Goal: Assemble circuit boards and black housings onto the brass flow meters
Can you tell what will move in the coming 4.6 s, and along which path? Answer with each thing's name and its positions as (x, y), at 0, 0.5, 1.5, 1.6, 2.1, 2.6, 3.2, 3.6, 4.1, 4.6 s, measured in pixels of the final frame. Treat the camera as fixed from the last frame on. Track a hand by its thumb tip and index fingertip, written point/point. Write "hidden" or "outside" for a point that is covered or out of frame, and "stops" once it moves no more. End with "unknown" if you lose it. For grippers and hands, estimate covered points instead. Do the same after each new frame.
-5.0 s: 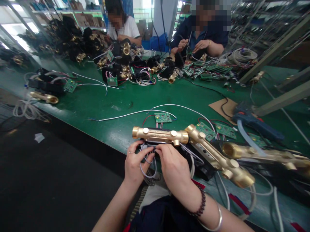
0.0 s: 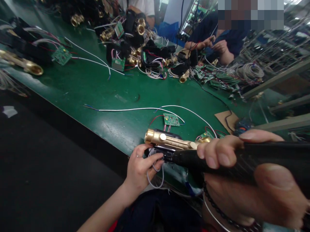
black electric screwdriver: (247, 162) (237, 157) (309, 165) outside (308, 161) outside hidden hidden (285, 156) (292, 166)
left hand: (160, 160)/(161, 154) (159, 160)/(161, 155) (170, 167)/(174, 172) (170, 167)/(174, 171) (160, 152)/(158, 153) (162, 152)/(161, 154) (156, 152)/(158, 151) stops
right hand: (274, 169)/(252, 142) (228, 154)/(222, 143) (234, 173)/(219, 143) (238, 178)/(227, 147) (248, 165)/(239, 143) (260, 166)/(242, 141) unknown

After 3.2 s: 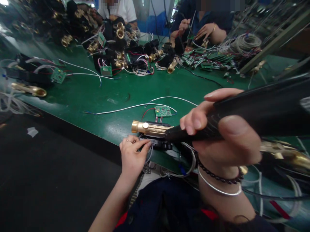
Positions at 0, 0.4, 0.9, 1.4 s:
black electric screwdriver: (237, 116) (209, 117) (193, 117) (192, 122)
right hand: (224, 120)/(211, 103) (184, 127)/(179, 108) (164, 126)/(163, 111) (164, 130)/(164, 113)

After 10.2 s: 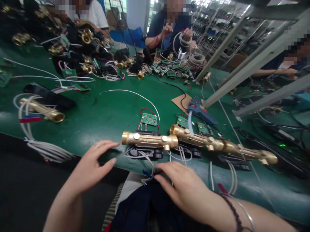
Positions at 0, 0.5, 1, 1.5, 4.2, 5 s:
brass flow meter with black housing and circuit board: (149, 141) (151, 146) (152, 147) (152, 146) (142, 144) (153, 151)
left hand: (122, 156)/(122, 141) (143, 162)/(142, 142) (143, 166)/(141, 138) (146, 165)/(138, 137) (141, 157)/(130, 135) (147, 170)/(134, 141)
right hand: (156, 175)/(153, 170) (147, 170)/(140, 171) (151, 177)/(140, 175) (152, 163)/(144, 162) unknown

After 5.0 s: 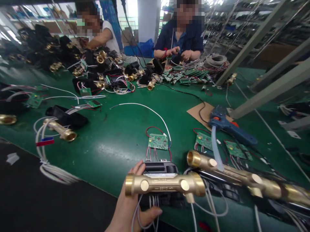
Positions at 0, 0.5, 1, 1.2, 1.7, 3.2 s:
left hand: (158, 208)/(142, 166) (153, 202)/(144, 166) (153, 201)/(145, 167) (153, 202)/(144, 167) (158, 205)/(145, 165) (152, 203)/(149, 199)

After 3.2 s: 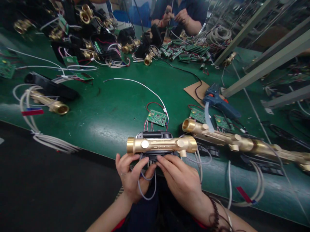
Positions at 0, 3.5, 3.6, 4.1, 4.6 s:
brass flow meter with black housing and circuit board: (161, 146) (146, 140) (146, 140) (153, 141) (160, 143)
left hand: (149, 162)/(147, 159) (150, 154)/(147, 156) (149, 154)/(148, 155) (151, 156)/(152, 155) (151, 158)/(152, 156)
right hand: (164, 164)/(156, 158) (224, 175)/(214, 174) (208, 168)/(199, 166) (206, 168)/(200, 171) (164, 162)/(156, 157)

